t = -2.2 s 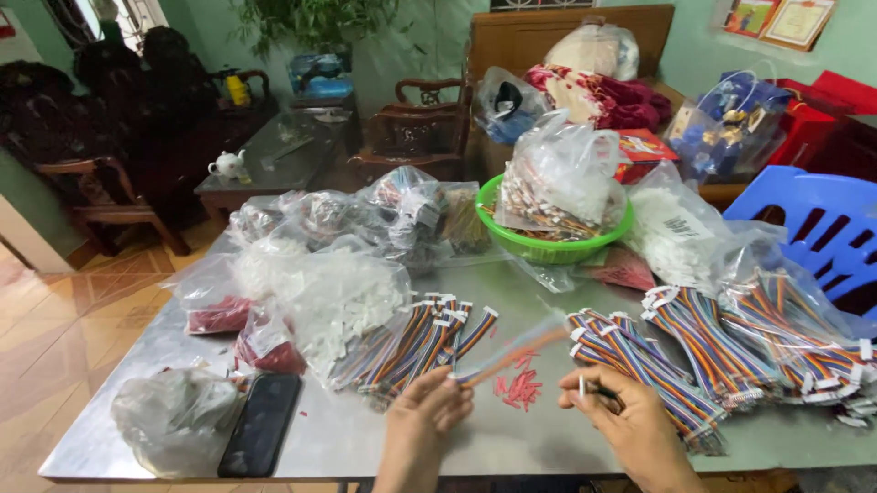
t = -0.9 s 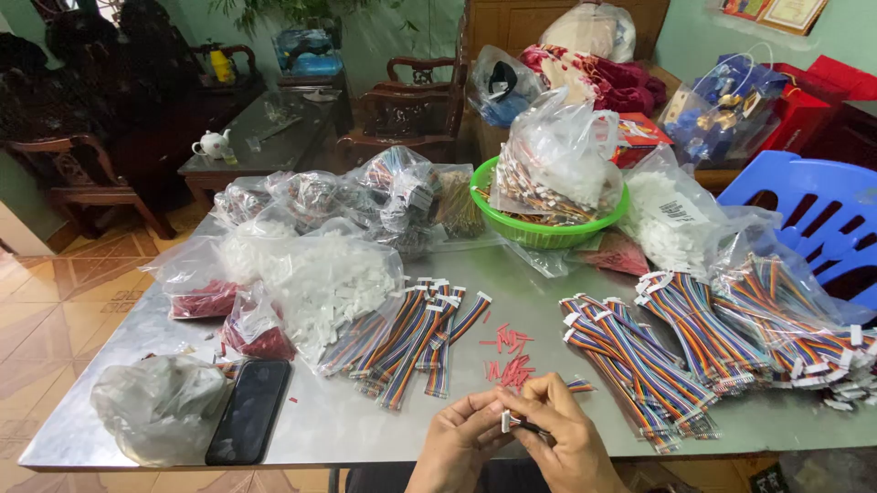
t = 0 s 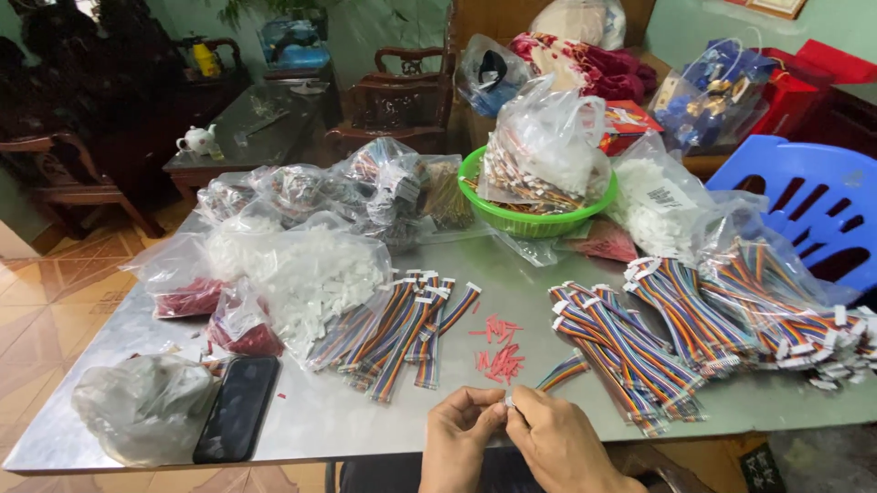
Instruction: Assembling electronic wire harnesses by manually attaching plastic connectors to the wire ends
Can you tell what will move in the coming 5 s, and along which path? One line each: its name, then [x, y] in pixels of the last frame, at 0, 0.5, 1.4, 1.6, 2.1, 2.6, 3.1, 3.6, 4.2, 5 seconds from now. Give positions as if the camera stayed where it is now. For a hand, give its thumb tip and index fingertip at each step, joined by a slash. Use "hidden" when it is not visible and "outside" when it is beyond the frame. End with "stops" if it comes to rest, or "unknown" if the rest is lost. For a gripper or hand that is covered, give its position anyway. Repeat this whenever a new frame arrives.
white connector tool with black handle: [514, 403] [515, 405] [569, 327] [534, 328] [565, 329] [582, 355] [568, 367] [560, 380] [547, 390] [509, 419]
rainbow ribbon cable: [548, 382] [544, 379] [647, 317] stops
rainbow ribbon cable: hidden hidden hidden [418, 318] [424, 333] [497, 339] [512, 347] [531, 356] [543, 371] [534, 386]
left hand: [506, 405]/[504, 396] [501, 402]/[498, 392] [420, 305]/[415, 299] [403, 299]/[417, 281] [395, 285]/[425, 271] [432, 340]/[440, 323] [459, 374]/[458, 362] [471, 381]/[470, 368] [484, 392]/[486, 378] [491, 395]/[498, 381]
right hand: [515, 409]/[530, 417] [513, 410]/[525, 420] [565, 336]/[559, 338] [532, 334]/[527, 333] [566, 343]/[551, 326] [574, 361]/[556, 350] [544, 372]/[534, 368] [527, 385]/[511, 367] [515, 396]/[509, 371] [508, 408]/[489, 375]

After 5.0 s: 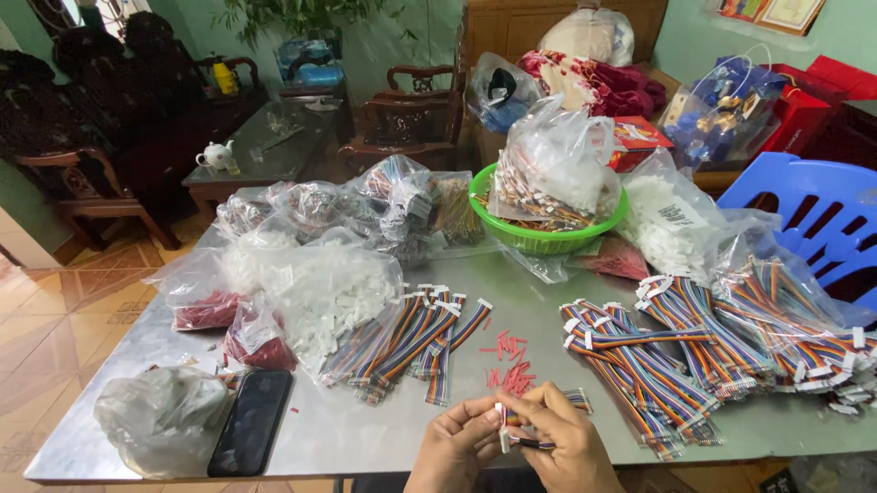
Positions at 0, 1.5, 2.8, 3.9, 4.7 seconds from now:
white connector tool with black handle: [518, 441] [522, 420] [536, 339] [609, 387] [556, 420]
rainbow ribbon cable: hidden hidden hidden [538, 379] [566, 404]
left hand: [500, 415]/[507, 401] [500, 418]/[499, 408] [439, 328]/[444, 315] [491, 387]/[496, 365] [511, 420]/[513, 400]
right hand: [517, 430]/[498, 396] [518, 425]/[535, 434] [526, 346]/[525, 340] [587, 389]/[576, 374] [547, 426]/[534, 387]

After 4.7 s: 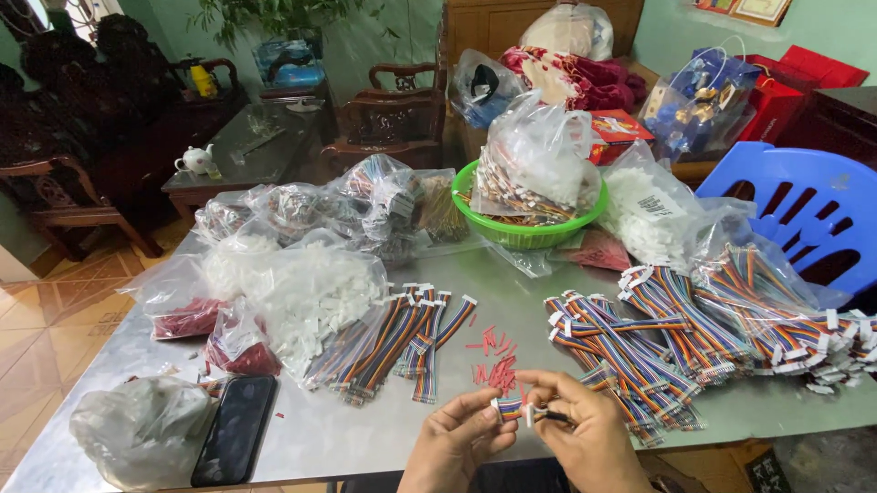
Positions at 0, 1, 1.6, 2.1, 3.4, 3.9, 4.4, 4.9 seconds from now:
white connector tool with black handle: [541, 414] [521, 423] [516, 420] [519, 408] [480, 315] [523, 310] [542, 397] [519, 431]
rainbow ribbon cable: hidden hidden hidden hidden hidden [390, 318] [535, 376] [543, 393]
left hand: [498, 415]/[499, 395] [497, 418]/[496, 406] [492, 419]/[491, 410] [475, 406]/[477, 395] [362, 270]/[380, 266] [358, 317]/[361, 304] [478, 399]/[481, 382] [486, 408]/[489, 394]
right hand: [532, 419]/[518, 381] [516, 424]/[534, 430] [511, 423]/[528, 434] [508, 427]/[515, 391] [476, 323]/[475, 321] [517, 318]/[508, 312] [516, 401]/[505, 379] [514, 410]/[495, 386]

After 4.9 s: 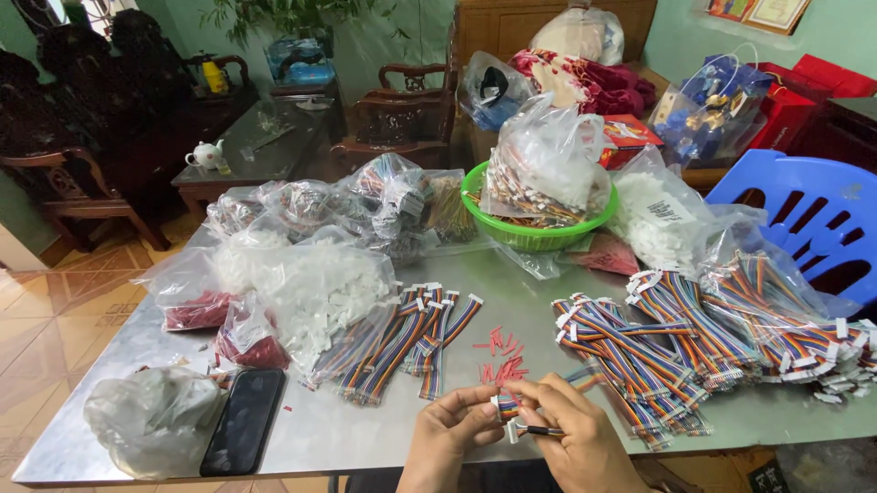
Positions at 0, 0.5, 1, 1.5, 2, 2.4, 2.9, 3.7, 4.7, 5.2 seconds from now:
white connector tool with black handle: [526, 430] [521, 441] [520, 441] [531, 406] [520, 419] [520, 426] [559, 398] [556, 361] [556, 366] [553, 398]
rainbow ribbon cable: hidden hidden hidden hidden hidden hidden hidden [406, 338] [393, 284] [510, 365]
left hand: [493, 407]/[496, 393] [501, 411]/[508, 399] [500, 413]/[511, 404] [495, 413]/[499, 406] [510, 424]/[508, 415] [506, 421]/[504, 413] [495, 391]/[495, 383] [428, 335]/[418, 309] [379, 245]/[393, 238] [465, 365]/[468, 346]
right hand: [522, 409]/[503, 385] [517, 425]/[502, 398] [511, 425]/[499, 403] [518, 434]/[516, 402] [519, 428]/[533, 433] [521, 428]/[536, 437] [551, 410]/[548, 393] [543, 368]/[546, 367] [566, 373]/[548, 361] [528, 395]/[518, 383]

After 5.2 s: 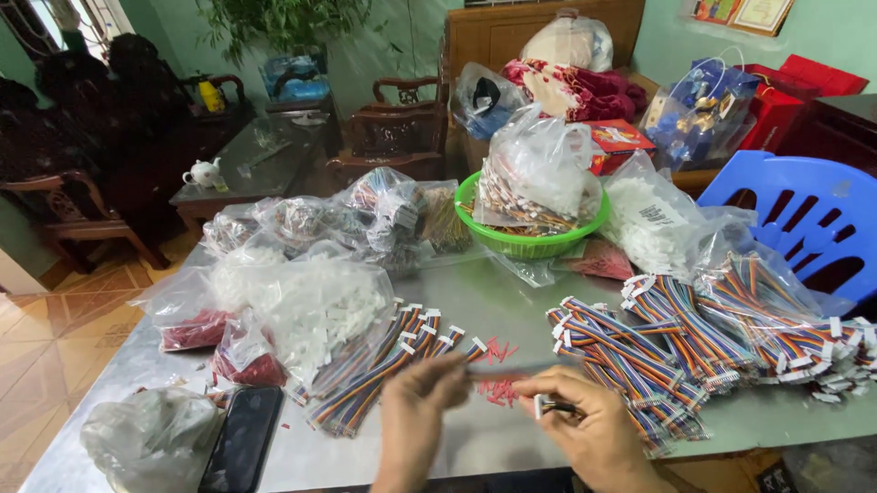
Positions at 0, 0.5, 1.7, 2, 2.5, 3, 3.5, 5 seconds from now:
white connector tool with black handle: [550, 405] [533, 423] [512, 414] [510, 407] [509, 411] [606, 321] [520, 349] [524, 429]
rainbow ribbon cable: [507, 374] [545, 398] [551, 405] [550, 398] [549, 397] [634, 369] hidden hidden
rainbow ribbon cable: hidden hidden hidden hidden hidden hidden [386, 330] [556, 389]
left hand: [462, 375]/[465, 356] [491, 411]/[492, 394] [501, 421]/[500, 411] [502, 416]/[501, 410] [499, 415]/[499, 408] [412, 362]/[410, 347] [371, 318]/[386, 305] [500, 409]/[500, 395]
right hand: [525, 404]/[515, 392] [533, 427]/[506, 385] [512, 423]/[527, 432] [512, 416]/[528, 431] [508, 424]/[519, 428] [590, 343]/[599, 336] [520, 354]/[523, 354] [523, 425]/[499, 392]

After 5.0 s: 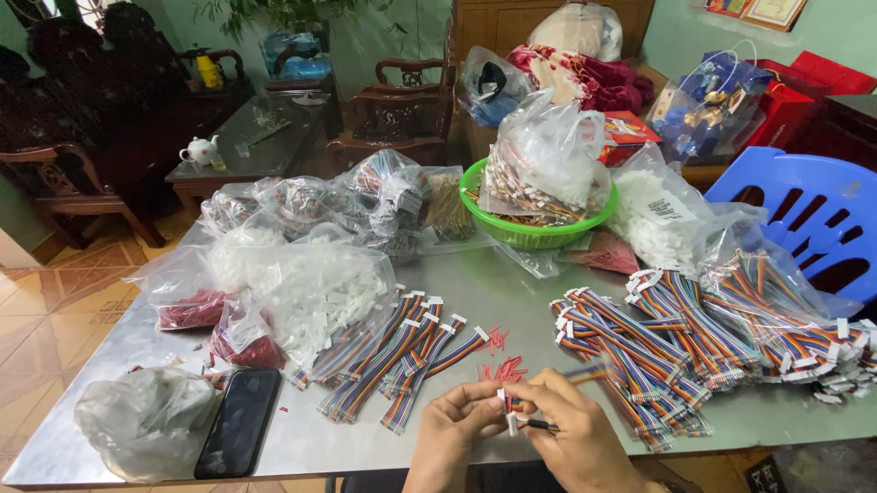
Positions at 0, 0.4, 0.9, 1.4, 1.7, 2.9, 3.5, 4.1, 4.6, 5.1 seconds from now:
white connector tool with black handle: [526, 423] [519, 425] [514, 426] [525, 410] [515, 408] [542, 402] [529, 427] [556, 436] [562, 333] [520, 345]
rainbow ribbon cable: [559, 383] [548, 396] [547, 398] [557, 388] [552, 387] [555, 393] [561, 401] [520, 409] hidden hidden
left hand: [502, 402]/[502, 387] [498, 405]/[506, 393] [495, 407]/[502, 396] [501, 410]/[502, 399] [507, 415]/[505, 403] [491, 403]/[493, 394] [507, 424]/[506, 415] [492, 391]/[497, 384] [406, 332]/[405, 328] [368, 300]/[389, 292]
right hand: [524, 419]/[502, 385] [523, 419]/[496, 389] [513, 421]/[493, 389] [521, 413]/[541, 425] [515, 417]/[529, 422] [533, 412]/[552, 414] [524, 434]/[546, 450] [550, 435]/[548, 438] [557, 339]/[550, 341] [531, 345]/[526, 342]

